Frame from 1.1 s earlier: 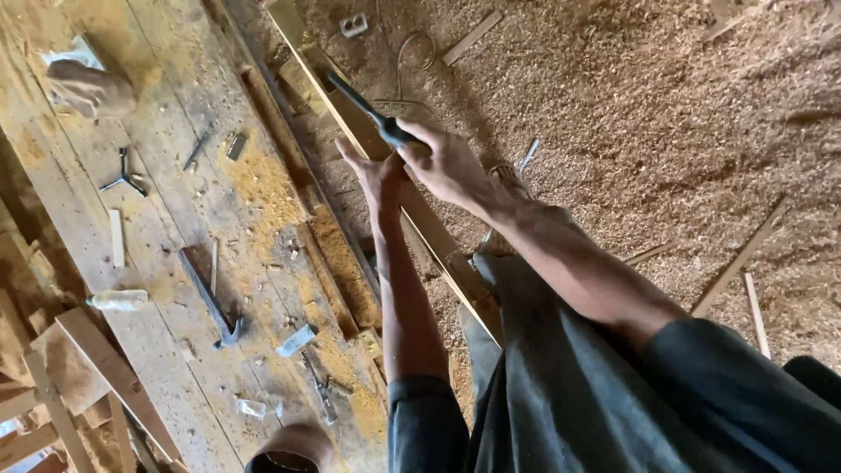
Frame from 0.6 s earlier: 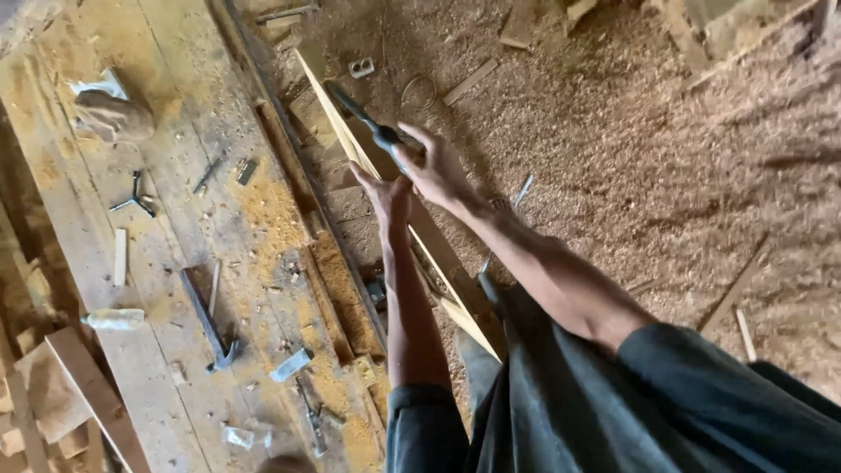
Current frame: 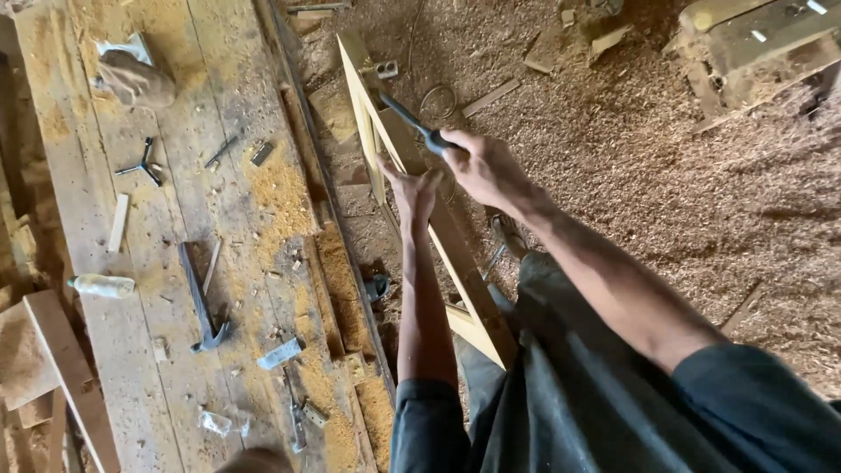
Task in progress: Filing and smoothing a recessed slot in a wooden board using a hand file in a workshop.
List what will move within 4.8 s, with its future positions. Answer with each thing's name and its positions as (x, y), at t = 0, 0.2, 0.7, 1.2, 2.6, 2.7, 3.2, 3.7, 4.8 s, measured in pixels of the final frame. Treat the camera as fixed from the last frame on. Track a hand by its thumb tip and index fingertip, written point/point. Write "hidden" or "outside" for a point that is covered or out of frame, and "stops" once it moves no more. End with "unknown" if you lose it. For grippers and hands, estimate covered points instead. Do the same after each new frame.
wooden frame with slots: (439, 217) (441, 218) (441, 213) (440, 206) (437, 209) (437, 217) (419, 207) (412, 218) (372, 238)
hand file with black and yellow handle: (427, 134) (418, 129) (415, 128) (423, 136) (414, 148) (419, 160) (399, 125) (420, 156) (572, 244)
left hand: (441, 170)/(372, 153) (441, 171)/(373, 153) (442, 163)/(371, 152) (442, 157)/(373, 154) (432, 164)/(371, 153) (433, 166)/(374, 152) (429, 170)/(368, 158) (417, 172)/(356, 158) (373, 204)/(324, 169)
right hand: (446, 154)/(439, 140) (440, 155)/(433, 140) (437, 151)/(426, 141) (439, 155)/(429, 146) (427, 173)/(421, 168) (431, 180)/(423, 173) (410, 159)/(402, 146) (430, 181)/(424, 173) (562, 232)/(570, 245)

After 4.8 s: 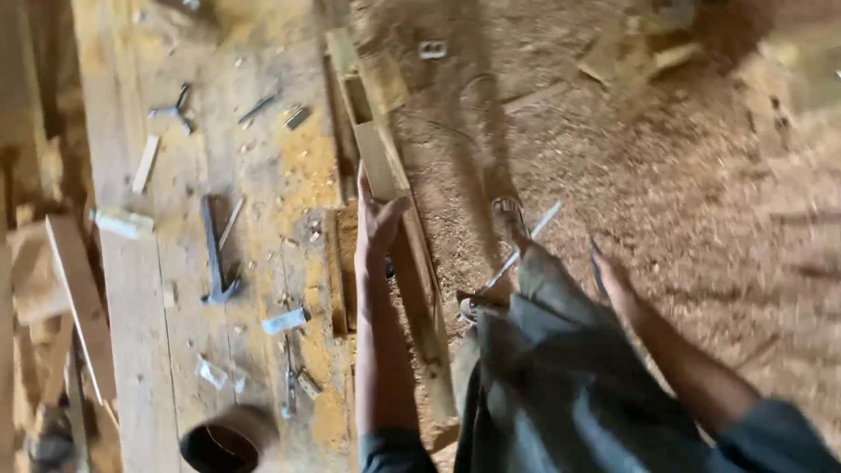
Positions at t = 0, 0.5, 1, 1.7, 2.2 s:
wooden frame with slots: (401, 230) (395, 212) (405, 231) (377, 254) (377, 254)
hand file with black and yellow handle: (598, 269) (594, 251) (568, 150) (389, 71) (356, 16)
left hand: (411, 198)/(366, 152) (383, 202)/(356, 168) (388, 213)/(347, 196) (295, 155)/(268, 155) (288, 184)/(284, 178)
right hand: (590, 255)/(595, 270) (631, 256)/(637, 262) (574, 155)/(590, 163) (412, 43)/(403, 46) outside

